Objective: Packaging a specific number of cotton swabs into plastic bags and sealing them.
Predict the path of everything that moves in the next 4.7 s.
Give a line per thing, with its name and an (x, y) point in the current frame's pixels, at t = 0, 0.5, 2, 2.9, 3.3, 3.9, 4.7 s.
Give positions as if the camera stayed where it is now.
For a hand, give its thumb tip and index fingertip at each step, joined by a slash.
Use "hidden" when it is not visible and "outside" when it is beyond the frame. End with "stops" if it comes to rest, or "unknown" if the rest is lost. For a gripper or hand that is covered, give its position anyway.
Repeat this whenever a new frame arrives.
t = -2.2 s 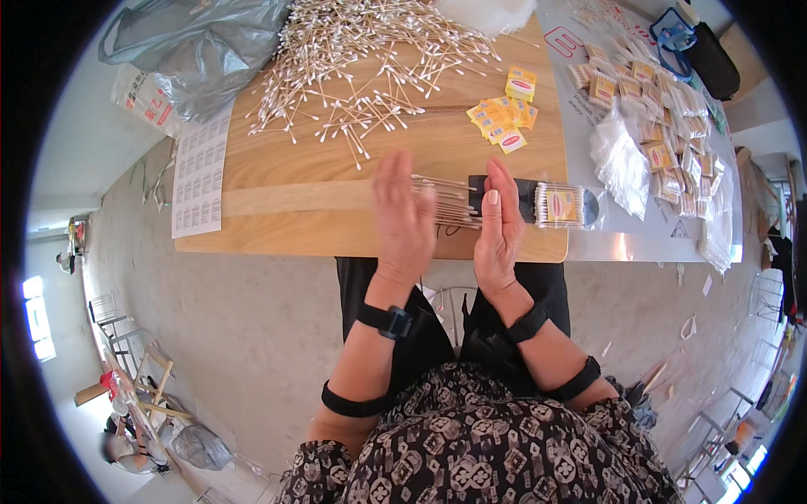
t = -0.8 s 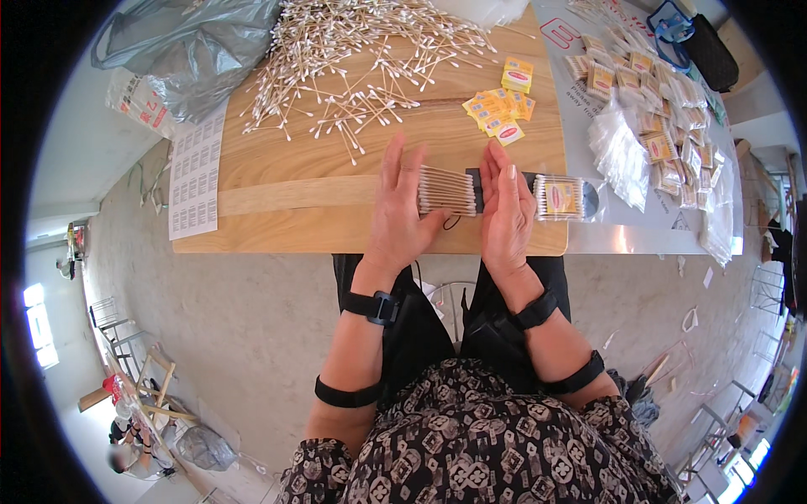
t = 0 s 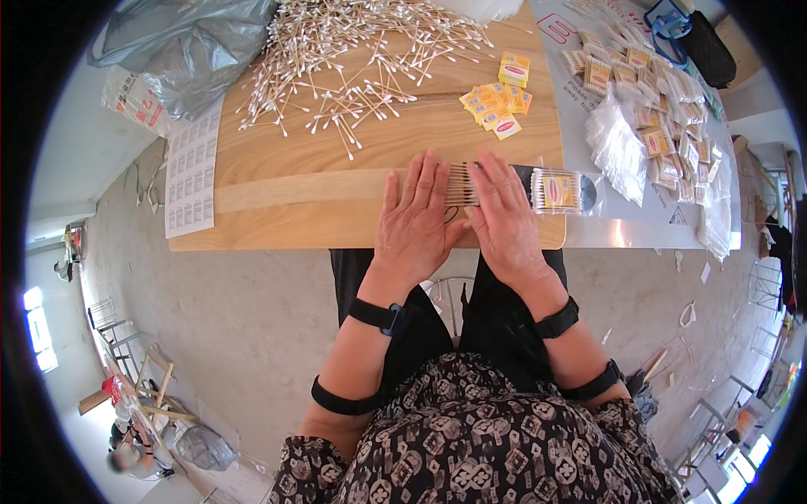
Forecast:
bunch of wooden cotton swabs: (454, 185) (455, 187) (452, 194) (514, 186) (519, 183) (534, 187) hidden
left hand: (463, 217)/(444, 162) (461, 213)/(443, 162) (463, 225)/(446, 168) (517, 231)/(502, 171) (523, 198)/(499, 150) (510, 154)/(511, 131) (374, 160)/(367, 130)
right hand: (474, 205)/(482, 164) (454, 256)/(469, 186) (471, 212)/(461, 172) unknown

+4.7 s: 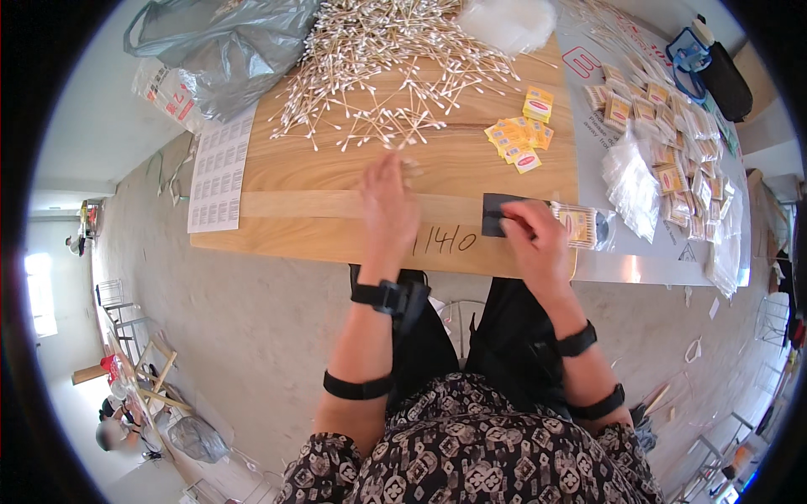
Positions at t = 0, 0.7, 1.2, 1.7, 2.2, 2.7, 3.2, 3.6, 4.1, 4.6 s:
bunch of wooden cotton swabs: hidden (421, 173) (429, 208) (429, 208) (429, 208) (442, 205) (447, 209) (453, 207) (447, 206) (433, 206)
left hand: (398, 183)/(393, 154) (400, 182)/(405, 165) (386, 144)/(377, 146) (375, 141)/(371, 135) (386, 167)/(381, 166) (417, 192)/(413, 189) (438, 216)/(439, 202) (440, 220)/(444, 206) (425, 201)/(416, 168) (377, 152)/(379, 130)
right hand: (513, 221)/(512, 206) (438, 174)/(442, 169) (455, 212)/(459, 207) unknown

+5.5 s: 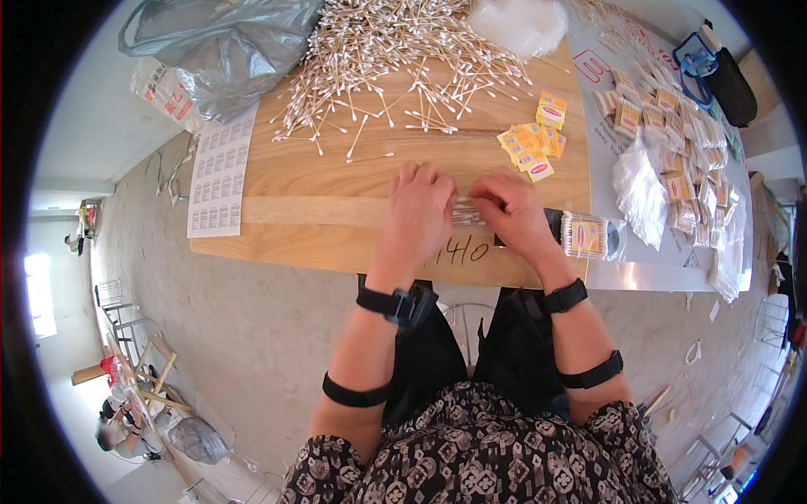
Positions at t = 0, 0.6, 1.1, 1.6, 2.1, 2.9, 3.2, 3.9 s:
bunch of wooden cotton swabs: (465, 212) (471, 225) (451, 226) (458, 224) (458, 222) (470, 212) (470, 217) (479, 223)
left hand: (452, 201)/(446, 191) (488, 247)/(458, 189) (390, 191)/(399, 165) (432, 199)/(432, 178) (433, 199)/(442, 179) (434, 179)/(439, 157) (435, 196)/(433, 164) (484, 250)/(464, 189)
right hand: (476, 210)/(476, 202) (516, 212)/(514, 201) (512, 199)/(501, 178) (512, 184)/(495, 164) (508, 185)/(494, 169) (514, 178)/(502, 159) (518, 177)/(500, 157) (520, 209)/(510, 184)

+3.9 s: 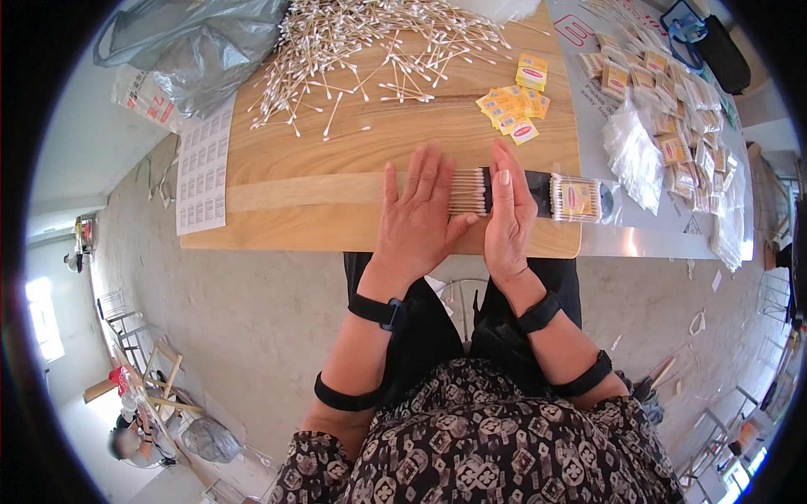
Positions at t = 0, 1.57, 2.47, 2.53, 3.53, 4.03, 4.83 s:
bunch of wooden cotton swabs: (464, 190) (462, 193) (501, 189) (507, 189) (534, 193) (548, 193) hidden
left hand: (472, 218)/(446, 156) (466, 226)/(449, 170) (504, 234)/(486, 173) (511, 235)/(494, 172) (522, 179)/(501, 140) (536, 171)/(532, 142) (540, 176)/(544, 163)
right hand: (505, 172)/(494, 148) (480, 210)/(472, 172) (555, 223)/(577, 174) (559, 221)/(580, 173) (615, 188)/(598, 175) (590, 176)/(575, 172) (592, 190)/(589, 178)

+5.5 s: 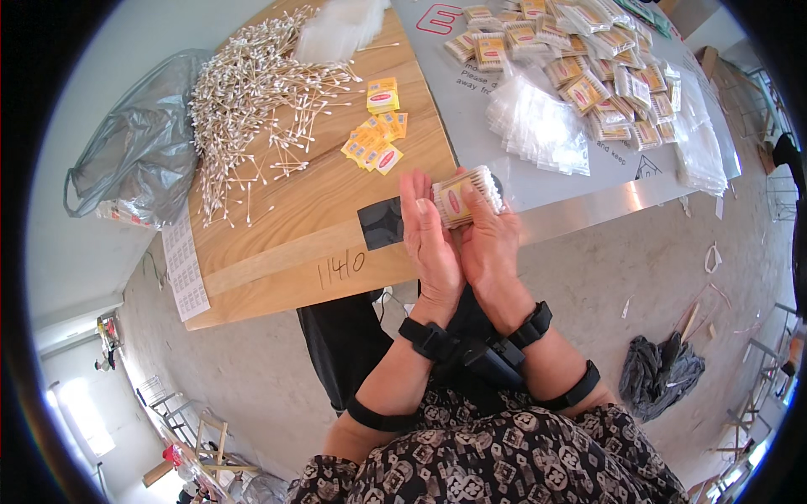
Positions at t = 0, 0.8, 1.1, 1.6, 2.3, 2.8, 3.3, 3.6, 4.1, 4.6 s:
clear plastic swab bag with yellow label: (464, 197) (478, 193) (484, 192) (486, 192) stops
left hand: (412, 201)/(407, 174) (408, 211)/(424, 185) (412, 196)/(432, 176) (413, 202)/(430, 187) (402, 199)/(424, 182) (415, 196)/(435, 185) (415, 191)/(437, 178) (422, 197)/(440, 192) (418, 198)/(442, 190) (426, 201)/(429, 178)

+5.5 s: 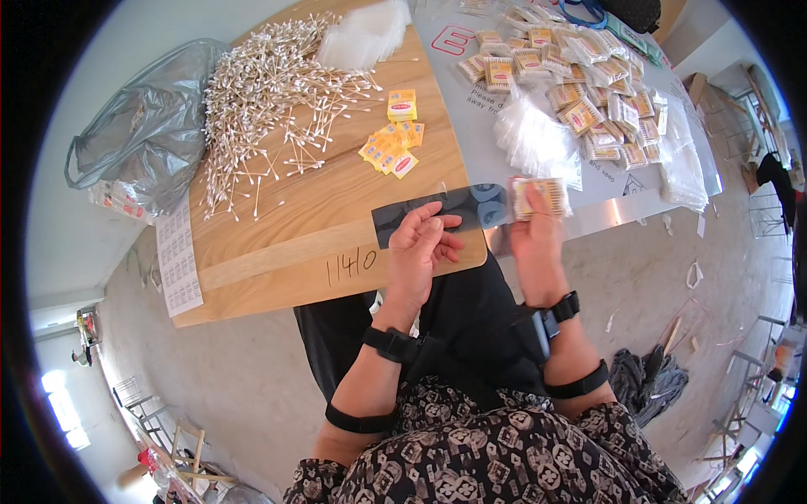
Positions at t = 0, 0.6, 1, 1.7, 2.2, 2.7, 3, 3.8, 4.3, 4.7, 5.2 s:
clear plastic swab bag with yellow label: (537, 199) (484, 238) (386, 256) (382, 267) (380, 257) (374, 254) (374, 254) (379, 254) stops
left hand: (434, 217)/(440, 203) (449, 260)/(468, 240) (366, 269)/(371, 252) (379, 271)/(376, 262) (367, 242)/(362, 242) (354, 257)/(354, 246) (354, 252)/(351, 247) (359, 251)/(355, 253) (361, 253)/(367, 246) (372, 251)/(378, 245) (381, 250)/(383, 244)
right hand: (527, 184)/(530, 177) (478, 219)/(467, 215) (429, 247)/(420, 250) (390, 270)/(385, 261) (387, 247)/(389, 244) (385, 245)/(389, 243) (384, 247)/(388, 243) (404, 238)/(401, 237) (396, 240)/(394, 237) (396, 243)/(396, 243) (390, 248)/(389, 247)

